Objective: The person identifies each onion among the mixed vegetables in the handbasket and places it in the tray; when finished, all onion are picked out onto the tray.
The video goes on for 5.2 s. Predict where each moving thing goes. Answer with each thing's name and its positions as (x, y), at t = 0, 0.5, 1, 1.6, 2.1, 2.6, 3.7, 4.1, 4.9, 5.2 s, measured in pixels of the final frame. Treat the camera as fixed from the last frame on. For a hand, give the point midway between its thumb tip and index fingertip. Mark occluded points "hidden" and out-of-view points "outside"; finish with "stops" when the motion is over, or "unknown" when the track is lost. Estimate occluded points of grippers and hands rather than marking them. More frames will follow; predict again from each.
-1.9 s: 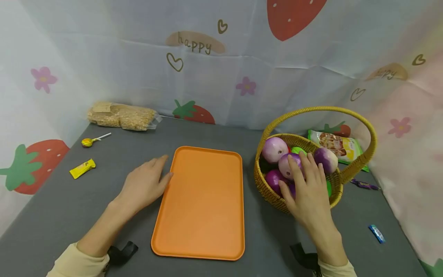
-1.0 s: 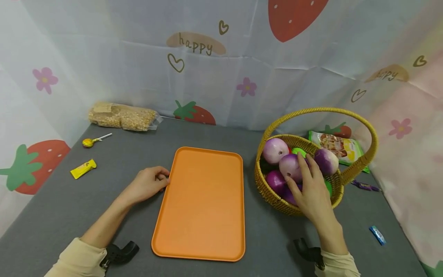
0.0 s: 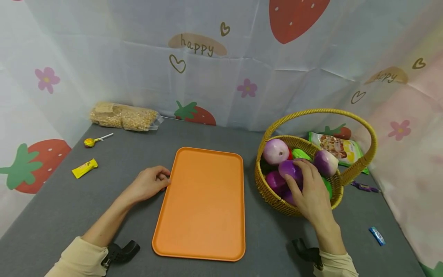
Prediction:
purple onion: (291, 172) (292, 166) (219, 185) (217, 209) (217, 208) (217, 208) (210, 216) stops
right hand: (282, 167) (283, 163) (216, 185) (213, 209) (213, 210) (214, 210) (310, 152) (310, 152) (313, 158) (314, 157)

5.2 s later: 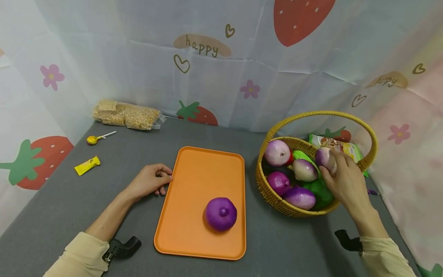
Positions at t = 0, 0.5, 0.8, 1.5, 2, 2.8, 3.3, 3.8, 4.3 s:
white and purple onion: (326, 160) (264, 205) (250, 229) (242, 229) (237, 229) (232, 229) stops
right hand: (315, 158) (259, 205) (247, 231) (239, 234) (234, 234) (228, 235) stops

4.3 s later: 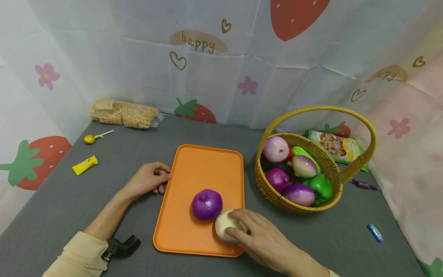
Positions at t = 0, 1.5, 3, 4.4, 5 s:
dark purple onion: (299, 194) (299, 194) (297, 193) (273, 203) (254, 256)
right hand: (226, 232) (255, 202) (286, 185) (267, 197) (250, 252)

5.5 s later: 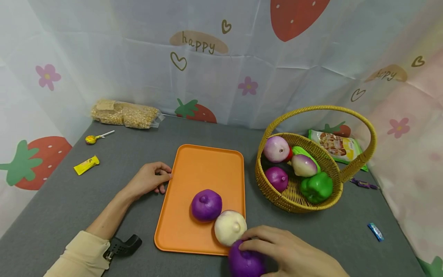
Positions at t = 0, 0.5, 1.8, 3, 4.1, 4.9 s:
dark purple onion: (248, 259) (238, 245) (233, 220) (231, 207) (227, 210) (227, 210)
right hand: (243, 257) (234, 243) (231, 223) (232, 210) (252, 181) (266, 142)

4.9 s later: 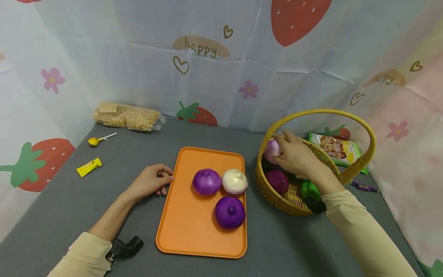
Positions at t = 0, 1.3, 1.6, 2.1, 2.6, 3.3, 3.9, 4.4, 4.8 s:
light purple onion: (275, 151) (287, 162) (276, 185) (261, 218) (254, 222) (238, 214) (236, 212) (233, 207) (234, 206)
right hand: (267, 145) (277, 158) (268, 183) (250, 217) (242, 221) (233, 214) (232, 210) (232, 206) (234, 206)

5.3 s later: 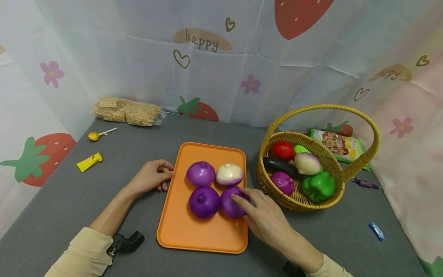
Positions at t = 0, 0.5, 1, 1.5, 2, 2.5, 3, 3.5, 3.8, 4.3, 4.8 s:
white and lilac onion: (307, 163) (307, 163) (307, 163) (307, 163) (305, 164) (304, 165) (303, 166) (302, 160) (280, 175) (257, 197) (245, 214)
right hand: (234, 202) (234, 202) (234, 201) (267, 170) (292, 154) (292, 161) (291, 163) (293, 157) (275, 172) (250, 193) (238, 211)

